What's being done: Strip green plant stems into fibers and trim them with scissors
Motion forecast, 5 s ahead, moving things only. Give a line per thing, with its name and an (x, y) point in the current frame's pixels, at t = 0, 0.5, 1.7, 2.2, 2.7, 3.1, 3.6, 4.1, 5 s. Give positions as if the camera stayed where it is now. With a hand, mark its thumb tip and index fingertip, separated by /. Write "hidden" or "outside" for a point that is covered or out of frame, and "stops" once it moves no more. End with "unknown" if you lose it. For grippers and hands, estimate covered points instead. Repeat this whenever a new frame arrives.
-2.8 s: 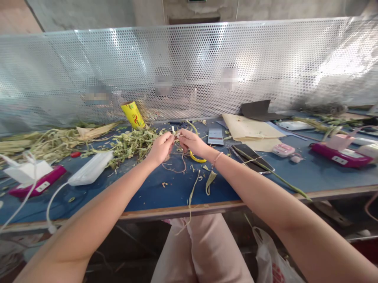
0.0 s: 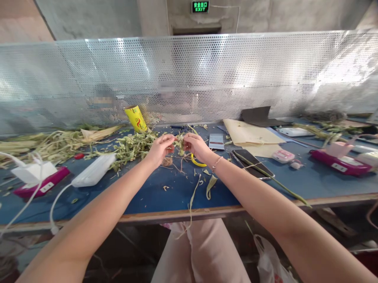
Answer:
right hand: (183, 138)/(187, 142) (182, 139)/(184, 141) (177, 144)/(177, 146) (180, 144)/(178, 145) (179, 142)/(178, 139) (179, 143)/(179, 141) stops

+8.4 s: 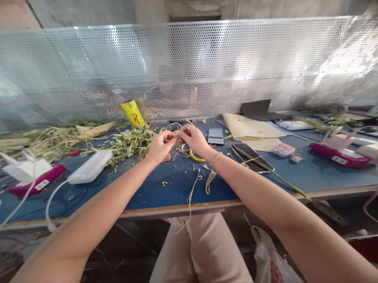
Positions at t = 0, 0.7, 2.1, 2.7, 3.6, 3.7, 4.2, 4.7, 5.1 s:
right hand: (177, 132)/(181, 135) (178, 135)/(178, 132) (178, 135)/(174, 137) (178, 138)/(176, 140) (176, 135)/(174, 140) (176, 135)/(174, 140) (176, 136)/(174, 141) (181, 142)/(177, 141) (180, 145)/(178, 143)

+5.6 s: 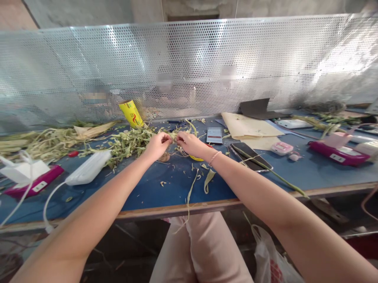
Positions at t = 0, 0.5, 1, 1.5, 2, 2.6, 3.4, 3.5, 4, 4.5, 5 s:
left hand: (172, 140)/(170, 141) (169, 147)/(174, 140) (175, 144)/(176, 142) (172, 140)/(172, 136) (175, 139)/(174, 136) (175, 140)/(174, 136) (172, 137)/(174, 132) (172, 138)/(174, 132) (171, 138)/(175, 132) (171, 138)/(174, 134) (170, 136)/(173, 135)
right hand: (179, 141)/(177, 143) (181, 140)/(177, 141) (182, 138)/(176, 138) (176, 139)/(174, 138) (178, 135)/(174, 137) (179, 134)/(172, 135) (175, 134)/(170, 134) stops

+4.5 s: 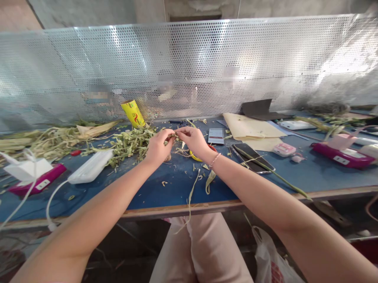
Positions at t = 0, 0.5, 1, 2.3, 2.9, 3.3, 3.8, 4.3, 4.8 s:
left hand: (173, 138)/(176, 134) (172, 135)/(175, 135) (173, 135)/(175, 137) (170, 136)/(172, 137) (171, 137)/(172, 138) (173, 140)/(176, 139) (171, 140)/(174, 141) (169, 140)/(172, 142) (173, 137)/(170, 143)
right hand: (177, 133)/(173, 134) (176, 132)/(174, 135) (175, 133)/(175, 137) (183, 134)/(181, 137) (184, 130)/(182, 132) (181, 134)/(181, 137) stops

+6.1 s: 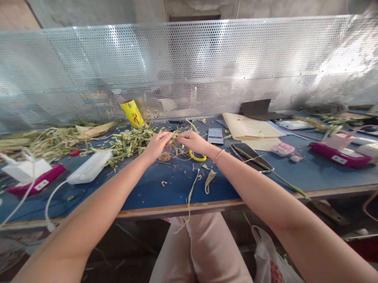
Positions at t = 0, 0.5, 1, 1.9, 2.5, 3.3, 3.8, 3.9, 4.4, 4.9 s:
left hand: (172, 134)/(165, 142) (169, 134)/(163, 143) (171, 134)/(161, 143) (172, 134)/(167, 140) (176, 139)/(171, 146) (173, 134)/(169, 141) (176, 136)/(174, 140) (174, 136)/(173, 137) (174, 135)/(174, 139) (172, 135)/(175, 133)
right hand: (177, 138)/(186, 143) (175, 141)/(185, 143) (179, 138)/(190, 141) (174, 138)/(176, 142) (177, 145)/(180, 146) (178, 135)/(182, 138) (181, 134)/(180, 136) (184, 133)/(182, 135) (185, 121)/(182, 131) (178, 128)/(176, 139)

